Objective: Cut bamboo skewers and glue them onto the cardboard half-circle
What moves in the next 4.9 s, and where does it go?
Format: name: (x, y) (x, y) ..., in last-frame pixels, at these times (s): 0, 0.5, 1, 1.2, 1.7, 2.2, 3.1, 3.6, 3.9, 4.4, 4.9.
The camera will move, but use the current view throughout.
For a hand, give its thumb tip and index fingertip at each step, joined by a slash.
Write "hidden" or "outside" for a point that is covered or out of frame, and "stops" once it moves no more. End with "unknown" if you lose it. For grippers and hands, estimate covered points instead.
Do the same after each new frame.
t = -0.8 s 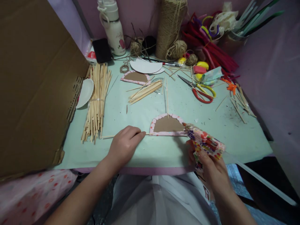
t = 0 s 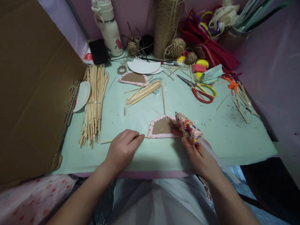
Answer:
colorful patterned hot glue gun: (189, 128) (189, 128) (189, 128) (189, 128) (189, 128) (189, 128) (220, 132) (197, 132) (189, 132) (185, 130) (184, 130)
right hand: (181, 137)/(176, 125) (181, 137)/(177, 127) (182, 137)/(175, 130) (181, 137)/(175, 130) (182, 137)/(177, 124) (181, 137)/(175, 128) (205, 140)/(197, 124) (187, 141)/(179, 130) (180, 141)/(174, 131) (177, 140)/(173, 128) (177, 139)/(172, 128)

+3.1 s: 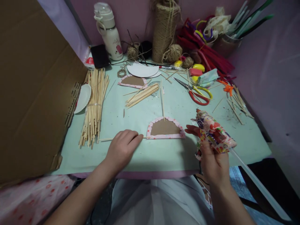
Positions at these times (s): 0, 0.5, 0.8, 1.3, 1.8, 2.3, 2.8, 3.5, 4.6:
colorful patterned hot glue gun: (215, 133) (194, 133) (186, 133) (182, 131) stops
right hand: (201, 140)/(193, 125) (184, 141)/(177, 131) (177, 141)/(172, 132) (175, 140)/(171, 129) stops

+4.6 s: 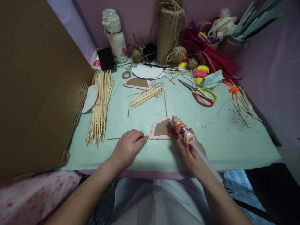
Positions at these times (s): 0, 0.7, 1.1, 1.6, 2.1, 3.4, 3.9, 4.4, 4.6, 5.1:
colorful patterned hot glue gun: (183, 131) (183, 131) (183, 132) (183, 132) (183, 132) (194, 133) (231, 131) (230, 131) (230, 131) (228, 130)
left hand: (145, 141)/(147, 139) (145, 140)/(147, 139) (145, 140)/(147, 139) (145, 141)/(147, 140) (146, 140)/(147, 140) (143, 140)/(148, 136) (139, 139)/(147, 133) (139, 90)/(137, 91) (140, 91)/(139, 92) (141, 84)/(142, 86)
right hand: (178, 139)/(172, 130) (178, 139)/(172, 129) (177, 139)/(172, 129) (177, 139)/(172, 130) (177, 139)/(172, 130) (183, 141)/(179, 129) (219, 134)/(214, 121) (221, 134)/(206, 129) (220, 135)/(205, 130) (216, 136)/(204, 130)

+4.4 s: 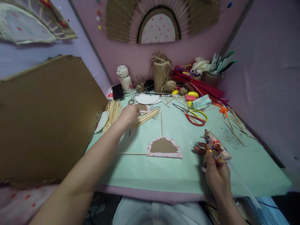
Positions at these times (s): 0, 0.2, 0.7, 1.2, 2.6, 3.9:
colorful patterned hot glue gun: (216, 149) (217, 149) (216, 148) (218, 152) (197, 165) (197, 166)
bamboo skewer: hidden hidden (141, 110) (157, 152) (181, 180) (182, 182)
left hand: (139, 114)/(138, 115) (141, 115)/(140, 115) (141, 110)/(142, 111) (159, 162)/(161, 166) (170, 173)/(169, 176) (169, 173)/(169, 175)
right hand: (206, 151)/(197, 148) (206, 152)/(197, 148) (205, 154)/(197, 149) (209, 157)/(201, 148) (196, 173)/(195, 183) (196, 172)/(195, 182)

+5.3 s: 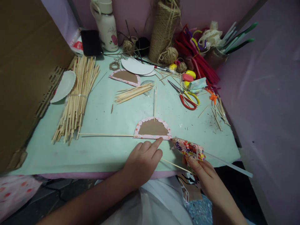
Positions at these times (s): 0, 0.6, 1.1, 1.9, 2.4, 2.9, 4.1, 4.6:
colorful patterned hot glue gun: (189, 151) (190, 150) (215, 140) (219, 132) stops
bamboo skewer: (169, 162) (170, 163) (172, 165) (182, 161) (187, 145) (186, 144) stops
left hand: (155, 155)/(156, 156) (155, 154)/(155, 157) (158, 154)/(157, 155) (165, 154)/(171, 141) (156, 150)/(161, 139) (161, 152)/(162, 138) stops
right hand: (188, 156)/(182, 164) (189, 155)/(184, 165) (207, 146)/(203, 141) (185, 167)/(175, 159) (195, 148)/(186, 142) (194, 147)/(186, 141) (193, 146)/(183, 141) (191, 146)/(185, 138)

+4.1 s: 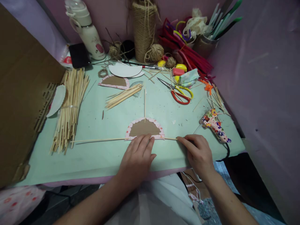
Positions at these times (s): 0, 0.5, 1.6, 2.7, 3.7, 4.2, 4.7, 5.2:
right hand: (187, 143)/(177, 138) (185, 142)/(177, 135) (175, 143)/(166, 138) stops

